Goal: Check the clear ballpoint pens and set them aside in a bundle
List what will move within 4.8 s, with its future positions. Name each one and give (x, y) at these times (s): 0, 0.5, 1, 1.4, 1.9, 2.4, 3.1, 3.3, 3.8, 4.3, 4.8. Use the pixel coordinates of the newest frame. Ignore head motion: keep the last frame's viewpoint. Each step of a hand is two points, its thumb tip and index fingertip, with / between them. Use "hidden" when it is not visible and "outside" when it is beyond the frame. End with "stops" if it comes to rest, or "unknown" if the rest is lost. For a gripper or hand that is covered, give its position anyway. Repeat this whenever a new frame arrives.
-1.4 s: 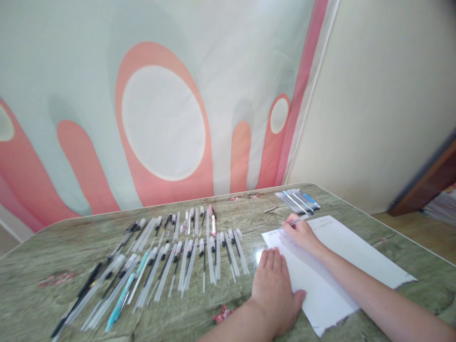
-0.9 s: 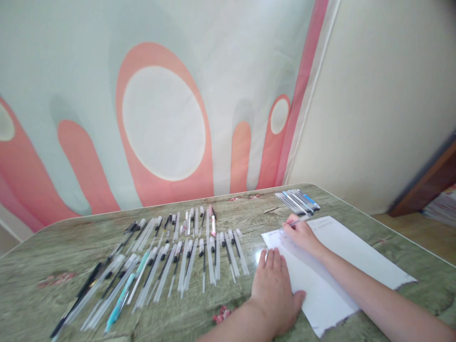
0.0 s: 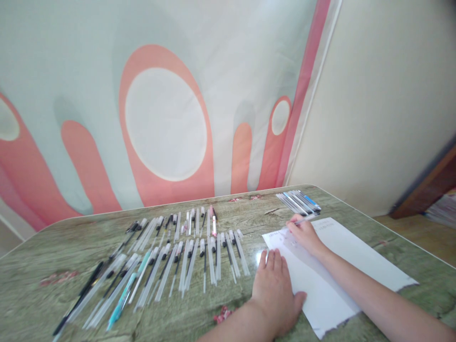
clear ballpoint pen with black end: (299, 220) (281, 219) (281, 223) (281, 223) (281, 223) (285, 222) (284, 237) (282, 238) (280, 240) (280, 239) (282, 237)
left hand: (307, 292)/(285, 258) (297, 280)/(284, 261) (249, 233)/(251, 235) (250, 235)/(250, 237) (258, 226)/(260, 227) (259, 219)/(261, 217) (252, 216)/(255, 216) (253, 216)/(255, 216) stops
right hand: (288, 223)/(291, 227) (275, 216)/(274, 219) (276, 218)/(271, 223) (276, 218)/(271, 223) (277, 218)/(272, 223) (280, 217)/(275, 218) (275, 235)/(271, 227) (274, 237)/(269, 229) stops

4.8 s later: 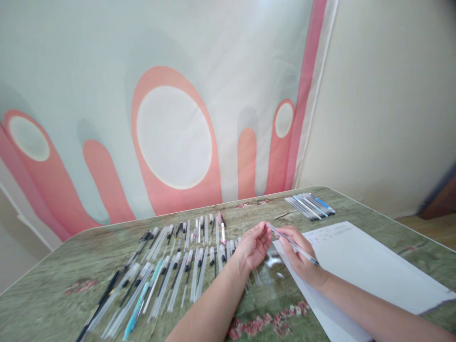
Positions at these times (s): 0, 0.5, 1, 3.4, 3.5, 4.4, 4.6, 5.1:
clear ballpoint pen with black end: (294, 244) (294, 246) (294, 246) (251, 216) (251, 217) (270, 233) stops
clear pen cap: (268, 224) (269, 226) (268, 227) (236, 203) (236, 204) hidden hidden (251, 220)
left hand: (264, 225)/(266, 224) (264, 225)/(266, 224) (264, 226)/(266, 224) (238, 207)/(235, 202) (240, 208)/(236, 204) (249, 236)/(248, 233) (253, 245)/(251, 237) (256, 228)/(253, 220)

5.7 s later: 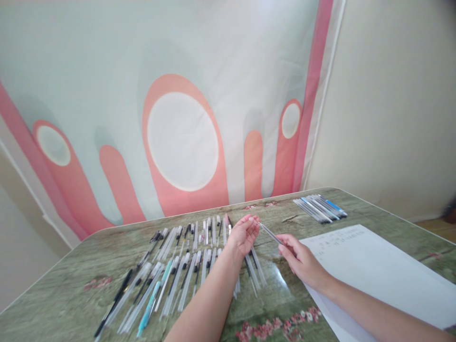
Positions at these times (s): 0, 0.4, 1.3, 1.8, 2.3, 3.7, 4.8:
clear ballpoint pen with black end: (275, 237) (274, 237) (279, 235) (280, 236) (280, 238) (282, 209) (305, 210)
clear pen cap: (256, 220) (259, 221) (266, 221) (267, 223) (268, 225) (268, 200) (296, 202)
left hand: (254, 220)/(250, 217) (257, 218)/(252, 216) (267, 223)/(261, 217) (279, 231)/(264, 220) (279, 232)/(264, 222) (269, 222)/(257, 213) (311, 280)/(315, 283)
right hand: (282, 247)/(276, 241) (282, 248)/(276, 241) (285, 244)/(281, 239) (286, 246)/(281, 239) (286, 247)/(281, 242) (300, 225)/(299, 227) (316, 220)/(319, 223)

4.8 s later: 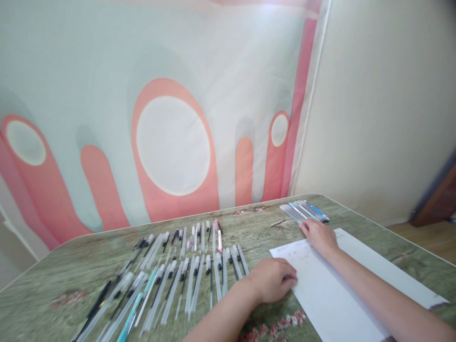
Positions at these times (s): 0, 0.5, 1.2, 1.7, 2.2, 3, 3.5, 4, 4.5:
clear pen barrel: (243, 259) (243, 259) (243, 259) (243, 259) (235, 266) (248, 263) (250, 263) (254, 261) (252, 249)
thin black ink refill: hidden hidden hidden hidden (243, 261) (253, 260) (254, 259) (261, 261) (258, 254)
left hand: (296, 284)/(300, 287) (294, 285)/(300, 288) (263, 248)/(270, 247) (231, 240)/(236, 237) (232, 243)/(237, 240) (234, 240)/(239, 239) (236, 239)/(240, 238) (236, 236)/(238, 233) (256, 245)/(258, 247)
right hand: (302, 226)/(305, 228) (302, 226)/(305, 229) (289, 231)/(289, 227) (250, 269)/(252, 266) (249, 266)/(249, 260) (262, 267)/(255, 263) (267, 267)/(263, 267) (263, 263)/(264, 265) (255, 247)/(257, 250)

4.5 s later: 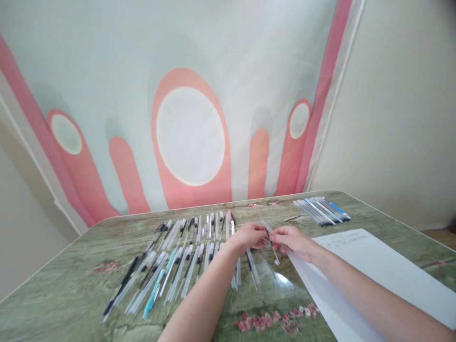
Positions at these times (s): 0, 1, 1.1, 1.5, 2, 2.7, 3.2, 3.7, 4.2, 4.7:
clear pen barrel: (271, 237) (296, 226) (293, 222) (296, 217) (293, 218) (288, 219) (285, 220) (286, 222) (288, 225) (290, 226)
thin black ink refill: (271, 244) (272, 220) (273, 221) (262, 216) (263, 218) (272, 221) (277, 222) hidden hidden hidden
left hand: (270, 236)/(272, 238) (265, 228)/(268, 230) (264, 228)/(267, 230) (252, 220)/(256, 222) (252, 222)/(255, 224) (262, 223)/(263, 223) (266, 223)/(271, 220) (268, 231)/(280, 215) (280, 235)/(288, 225) (281, 232)/(289, 229)
right hand: (269, 238)/(271, 241) (291, 212)/(284, 218) (298, 209)/(288, 215) (308, 210)/(300, 217) (302, 209)/(297, 217) (293, 212)/(291, 217) (290, 214)/(286, 218) (287, 217)/(284, 218) stops

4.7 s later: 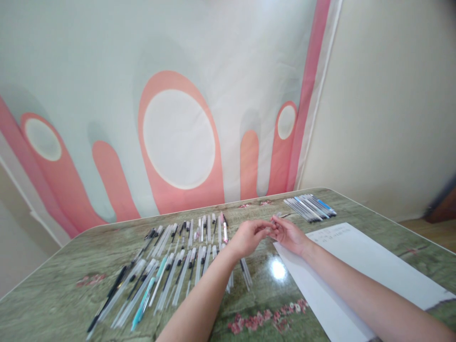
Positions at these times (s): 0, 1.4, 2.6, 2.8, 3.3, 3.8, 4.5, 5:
clear pen barrel: (274, 226) (274, 222) (272, 219) stops
left hand: (270, 232)/(278, 228) (244, 251)/(245, 248) (260, 223)/(258, 220) stops

